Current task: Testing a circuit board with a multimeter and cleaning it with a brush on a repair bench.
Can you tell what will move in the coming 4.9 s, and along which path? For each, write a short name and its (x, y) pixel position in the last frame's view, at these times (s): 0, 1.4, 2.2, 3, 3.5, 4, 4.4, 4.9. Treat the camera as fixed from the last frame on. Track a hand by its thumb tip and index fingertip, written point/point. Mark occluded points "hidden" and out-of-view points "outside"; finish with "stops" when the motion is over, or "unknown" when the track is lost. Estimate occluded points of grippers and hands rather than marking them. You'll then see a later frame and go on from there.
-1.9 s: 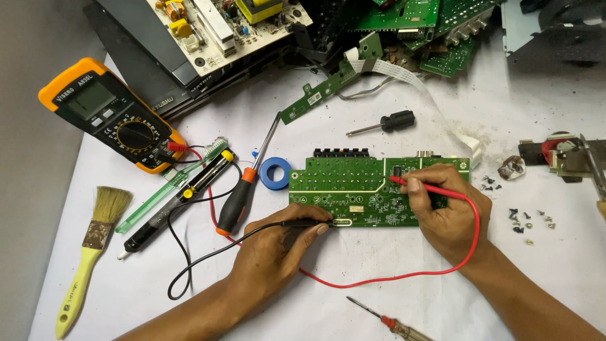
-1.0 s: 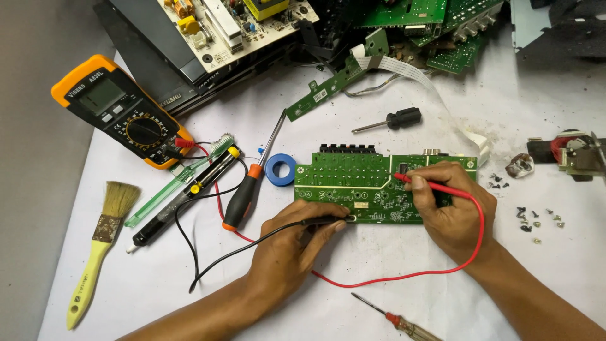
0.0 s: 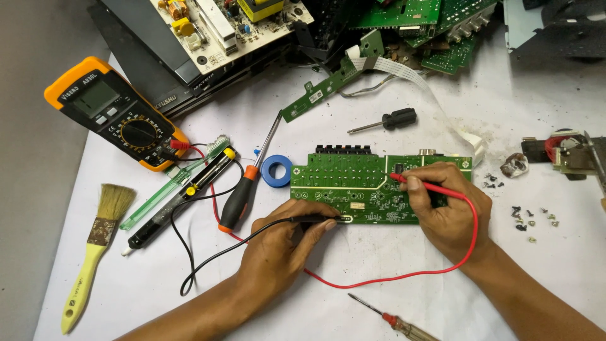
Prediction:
red multimeter probe: (427, 186) (428, 190) (427, 189) (428, 190) (429, 198) (426, 208) (427, 202) (425, 201)
black multimeter probe: (313, 219) (318, 221) (317, 219) (299, 209) (252, 187) (262, 190) (266, 190) (254, 191)
left hand: (330, 223)/(334, 219) (335, 225)/(340, 216) (332, 223)/(338, 217) (317, 214)/(324, 210) (269, 187)/(264, 179) (283, 194)/(280, 186) (284, 194)/(283, 186) (275, 191)/(272, 185)
right hand: (412, 179)/(410, 175) (414, 183)/(410, 184) (414, 181)/(411, 182) (415, 182)/(412, 182) (415, 188)/(413, 190) (410, 200)/(407, 199) (411, 195)/(408, 192) (410, 194)/(410, 188)

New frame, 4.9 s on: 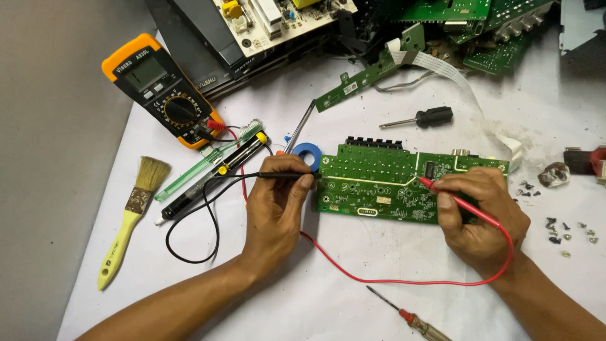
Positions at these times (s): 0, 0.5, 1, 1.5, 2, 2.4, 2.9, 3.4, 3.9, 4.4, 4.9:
red multimeter probe: (457, 201) (454, 197) (454, 196) (454, 195) (455, 193) (470, 189) (540, 164) (559, 161) (586, 203) (518, 189) (478, 185)
black multimeter probe: (287, 174) (303, 177) (296, 172) (291, 172) (297, 174) (299, 175) (300, 177) (303, 180) (301, 181) (319, 195) (347, 214)
left hand: (307, 176)/(304, 170) (321, 181)/(322, 173) (313, 176)/(313, 166) (309, 175)/(306, 164) (314, 176)/(316, 167) (316, 178)/(319, 169) (317, 181)/(322, 172) (321, 185)/(322, 174) (323, 187)/(320, 175) (341, 203)/(340, 191) (356, 221)/(359, 207)
right hand: (442, 193)/(442, 187) (439, 191)/(440, 185) (438, 191)/(441, 185) (439, 190)/(442, 182) (438, 188)/(443, 179) (459, 184)/(453, 176) (535, 171)/(519, 145) (564, 160)/(545, 134) (580, 197)/(589, 191) (511, 184)/(496, 178) (469, 183)/(466, 173)

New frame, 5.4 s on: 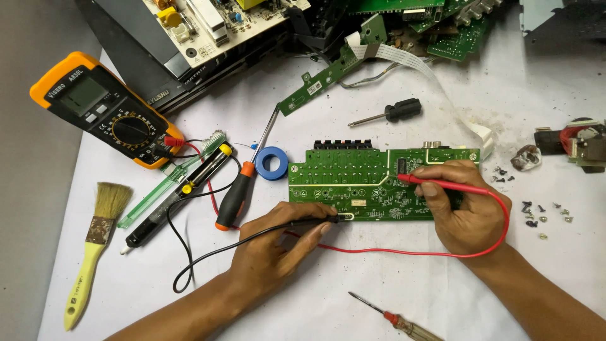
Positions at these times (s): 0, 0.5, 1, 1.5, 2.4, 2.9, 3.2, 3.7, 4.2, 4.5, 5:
red multimeter probe: (440, 184) (438, 183) (419, 173) (416, 175) stops
right hand: (427, 183)/(424, 173) (424, 183)/(421, 172) (405, 174)/(404, 160) (403, 174)/(401, 161) (403, 174)/(401, 161) (404, 175)/(401, 161) stops

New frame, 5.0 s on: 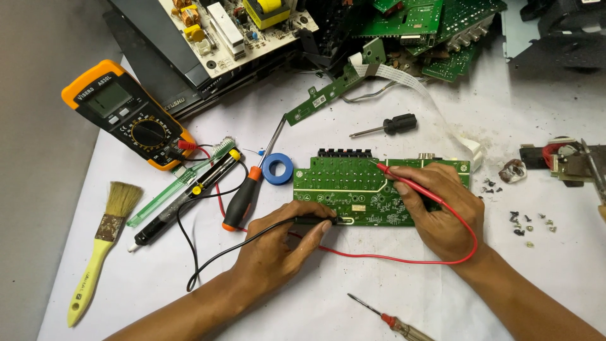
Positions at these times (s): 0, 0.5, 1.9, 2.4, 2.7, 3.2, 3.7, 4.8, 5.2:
red multimeter probe: (410, 184) (400, 188) (413, 190) (413, 191) (413, 191) (413, 191) (402, 195) stops
right hand: (400, 185)/(396, 171) (391, 190)/(385, 175) (400, 188)/(396, 180) (401, 188)/(395, 181) (400, 190)/(395, 181) (402, 190)/(396, 180) (390, 197)/(386, 183) (392, 200)/(387, 194) (390, 199)/(386, 190)

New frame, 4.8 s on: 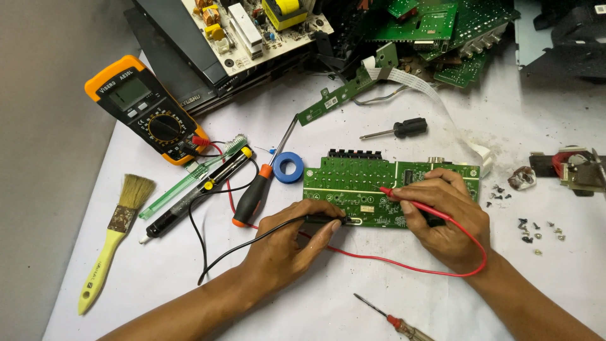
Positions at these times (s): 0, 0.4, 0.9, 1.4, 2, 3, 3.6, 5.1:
red multimeter probe: (415, 204) (414, 202) (413, 202) (427, 201) (422, 200) (434, 197) (429, 198) (428, 198)
right hand: (401, 201)/(397, 195) (400, 201)/(396, 192) (401, 201)/(397, 191) (416, 195)/(410, 191) (410, 196)/(403, 191) (425, 193)/(419, 188) (417, 193)/(413, 188) (416, 194)/(412, 189)

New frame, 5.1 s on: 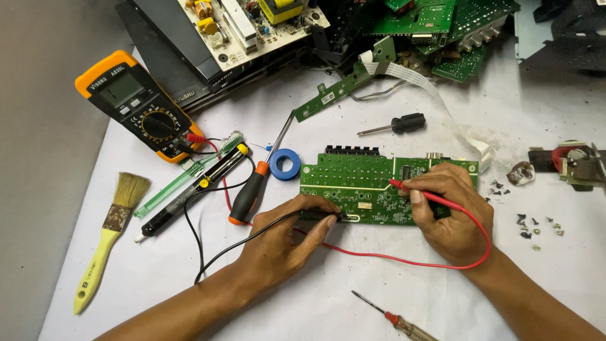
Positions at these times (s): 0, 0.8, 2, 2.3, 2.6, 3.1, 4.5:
black multimeter probe: (321, 214) (319, 213) (317, 212) (317, 212) (319, 212) (325, 216) (283, 189)
left hand: (331, 219)/(334, 210) (329, 219)/(332, 209) (327, 218)/(329, 205) (327, 218)/(329, 205) (328, 218)/(333, 209) (335, 221)/(340, 213) (300, 195)/(297, 183)

